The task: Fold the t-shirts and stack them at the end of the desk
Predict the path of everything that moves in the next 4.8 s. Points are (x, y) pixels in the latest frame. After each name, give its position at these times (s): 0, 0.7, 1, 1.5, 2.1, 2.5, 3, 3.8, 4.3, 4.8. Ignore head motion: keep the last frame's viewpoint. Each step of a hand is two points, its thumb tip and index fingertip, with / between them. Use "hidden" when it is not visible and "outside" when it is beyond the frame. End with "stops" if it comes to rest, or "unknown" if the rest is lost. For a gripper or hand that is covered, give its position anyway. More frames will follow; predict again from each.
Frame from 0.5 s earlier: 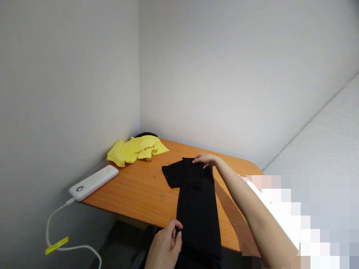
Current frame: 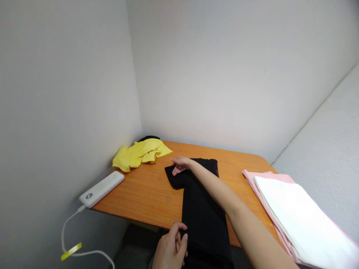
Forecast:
black t-shirt with heart print: (203, 209) (204, 199) (204, 199) (204, 199) (201, 194) (202, 195) (200, 197) (205, 201) stops
left hand: (186, 232)/(188, 232) (204, 220)/(208, 206) (208, 224)/(204, 200) (199, 192)/(199, 192) (176, 170)/(172, 171) (177, 164)/(172, 168) (199, 162)/(197, 166) (197, 180)/(204, 177) (205, 189)/(207, 180) (189, 194)/(200, 179)
right hand: (169, 159)/(173, 166) (203, 176)/(203, 164) (197, 176)/(198, 164) (192, 181)/(191, 161) (191, 186)/(189, 162) (192, 185)/(191, 161) (190, 187)/(187, 172) (183, 230)/(178, 207) (190, 168)/(187, 162) (191, 171)/(189, 160)

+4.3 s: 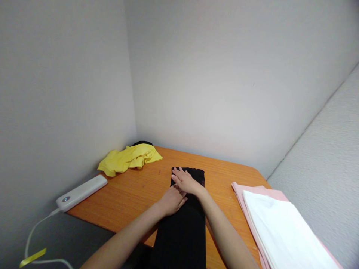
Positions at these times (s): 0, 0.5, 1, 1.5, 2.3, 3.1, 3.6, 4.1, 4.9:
black t-shirt with heart print: (184, 215) (184, 215) (184, 215) (184, 215) (184, 215) (189, 226) (189, 207) (188, 205) (186, 201)
left hand: (187, 201)/(191, 191) (168, 206)/(182, 190) (163, 212)/(183, 199) (168, 212)/(181, 198) (155, 256)/(178, 224) (159, 248)/(178, 238) (177, 199)/(170, 201) (177, 192)/(172, 196) (185, 204)/(187, 192)
right hand: (172, 177)/(171, 171) (176, 180)/(175, 169) (176, 182)/(176, 169) (179, 185)/(177, 172) (195, 260)/(188, 226) outside/(198, 251) (204, 205)/(207, 218) (202, 199)/(206, 208) (187, 210)/(193, 194)

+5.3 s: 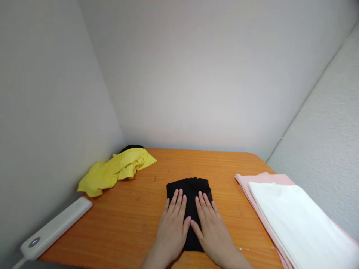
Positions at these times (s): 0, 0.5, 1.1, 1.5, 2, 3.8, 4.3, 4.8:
black t-shirt with heart print: (190, 209) (190, 209) (190, 219) (194, 217) (259, 226) (269, 200) stops
yellow t-shirt: (116, 170) (116, 170) (116, 170) (116, 170) (116, 170) (122, 166) (125, 164) (176, 203)
left hand: (187, 217)/(187, 197) (187, 217)/(187, 197) (174, 203)/(162, 194) unknown
right hand: (193, 221)/(196, 199) (192, 222)/(196, 200) (216, 234)/(227, 219) (213, 242)/(227, 234) (322, 251)/(322, 250) unknown

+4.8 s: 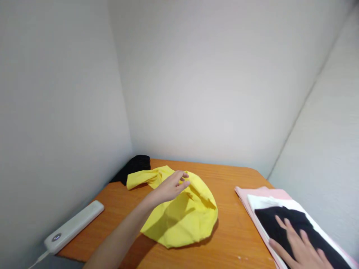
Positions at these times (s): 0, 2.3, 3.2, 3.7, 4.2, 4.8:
yellow t-shirt: (181, 209) (208, 204) (189, 210) stops
left hand: (187, 182)/(188, 179) (118, 112)/(118, 108) (178, 175)/(175, 169) (177, 171)/(174, 165) stops
right hand: (278, 249)/(273, 222) outside/(332, 99) (200, 174)/(203, 168) (198, 169)/(201, 164) unknown

